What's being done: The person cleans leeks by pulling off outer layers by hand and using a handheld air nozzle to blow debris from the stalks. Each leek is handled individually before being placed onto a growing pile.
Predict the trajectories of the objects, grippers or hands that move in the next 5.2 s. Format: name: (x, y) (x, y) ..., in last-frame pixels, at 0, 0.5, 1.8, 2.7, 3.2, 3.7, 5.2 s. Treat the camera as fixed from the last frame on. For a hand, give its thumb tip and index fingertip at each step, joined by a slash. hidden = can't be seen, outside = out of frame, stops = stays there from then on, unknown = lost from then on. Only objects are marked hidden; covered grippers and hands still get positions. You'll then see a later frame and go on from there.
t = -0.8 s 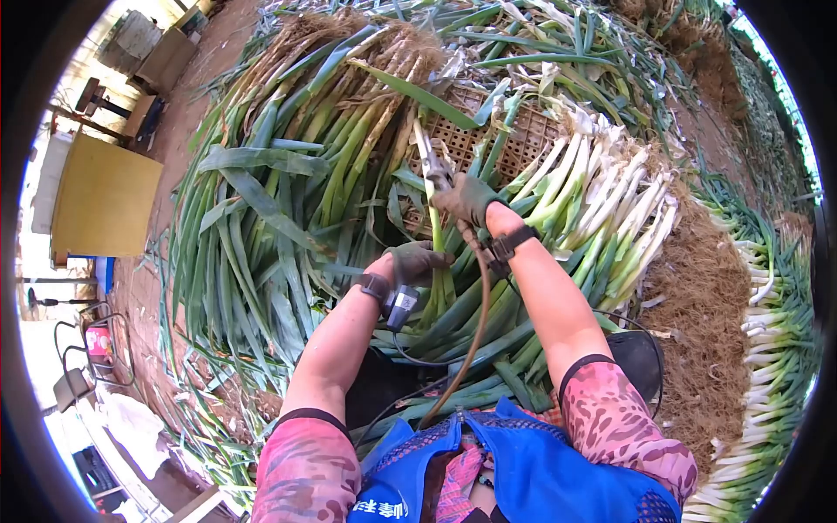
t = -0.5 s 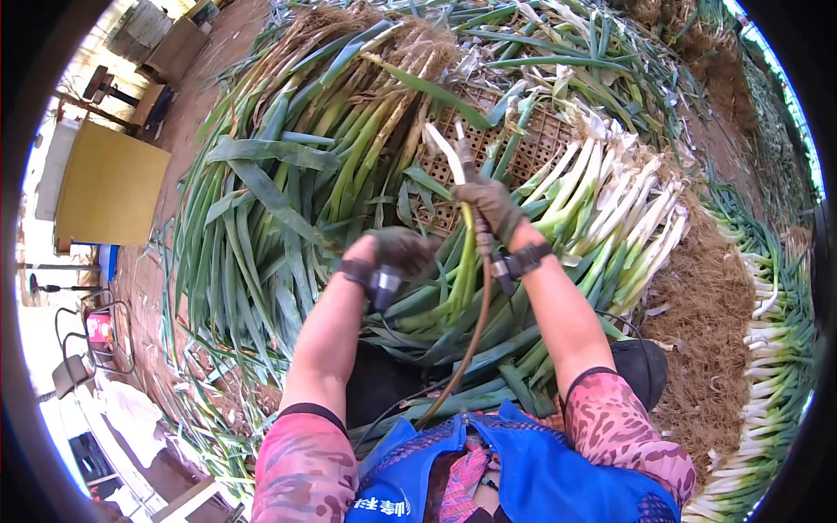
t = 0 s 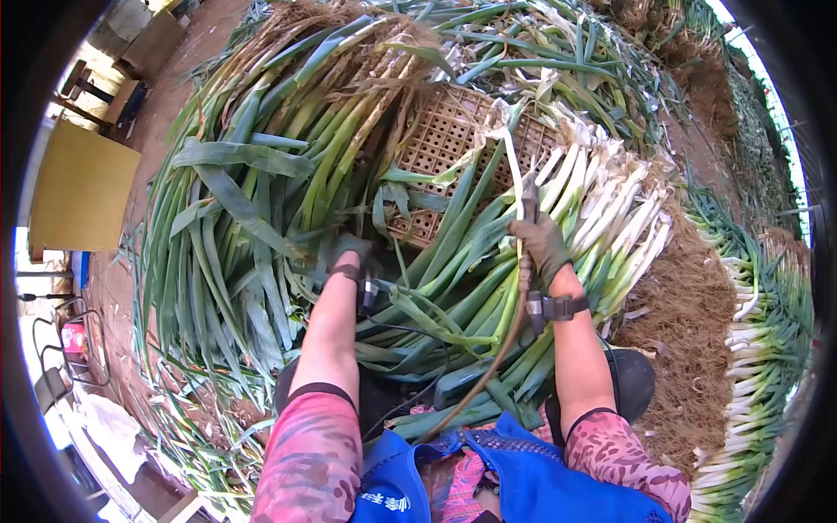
air nozzle with hose: (530, 200) (531, 203) (447, 264) (445, 153) (452, 133) (447, 151) (448, 254)
thick leek: hidden (405, 170) (424, 201) (421, 202) (432, 206) (449, 216) (456, 203)
slender leek: hidden (390, 178) (417, 169) (417, 169) (417, 169) (417, 169) (419, 194)
left hand: (369, 245)/(354, 242) (395, 219)/(392, 226) (416, 230)/(424, 238) (394, 211)/(412, 238) (412, 234)/(419, 253) (432, 258)/(428, 274) (428, 259)/(433, 252)
right hand: (512, 220)/(517, 220) (504, 230)/(519, 231) (439, 301)/(457, 289) (430, 185)/(445, 194) (443, 156)/(460, 166) (449, 176)/(463, 186) (447, 294)/(468, 278)

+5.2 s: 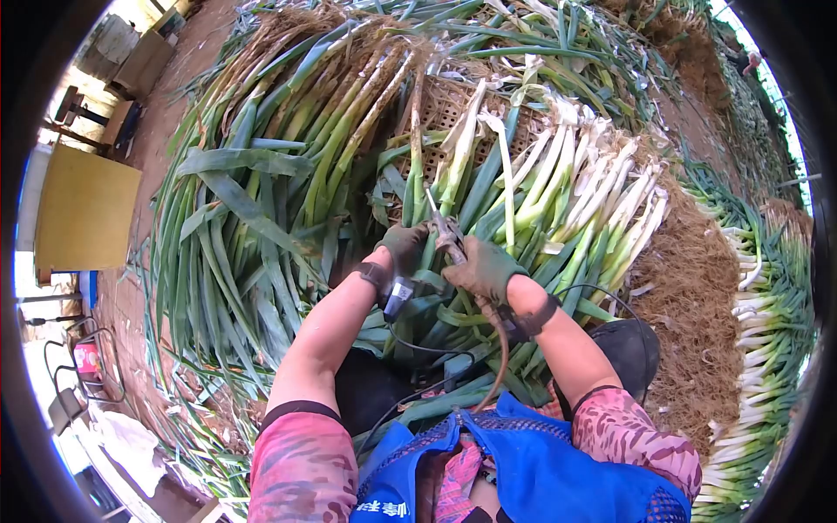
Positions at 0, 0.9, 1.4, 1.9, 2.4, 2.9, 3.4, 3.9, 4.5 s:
air nozzle with hose: (446, 237) (490, 173) (435, 211) (424, 145) (483, 182) (488, 204) (472, 176) (453, 198) (480, 173)
thick leek: (451, 190) (466, 202) (455, 194) (455, 194) (441, 192) (497, 160) stops
slender leek: (415, 183) (427, 189) (413, 176) (420, 189) (446, 170) (485, 147) stops
leek with pale green stalk: hidden hidden hidden hidden hidden (378, 160) (434, 180) (430, 187) (446, 194)
left hand: (429, 245)/(433, 239) (442, 234)/(444, 242) (423, 218)/(425, 221) (411, 211)/(421, 228) (383, 202)/(368, 199) (367, 214)/(353, 197) (419, 224)/(413, 213) (432, 220)/(427, 213) (435, 218)/(428, 201)
right hand: (447, 275)/(467, 260) (476, 203)/(489, 210) (436, 248)/(454, 236) (427, 168)/(439, 170) (484, 208)/(499, 207) (476, 228)/(495, 228) (466, 210)/(480, 215) (444, 227)/(458, 229) (470, 201)/(484, 211)

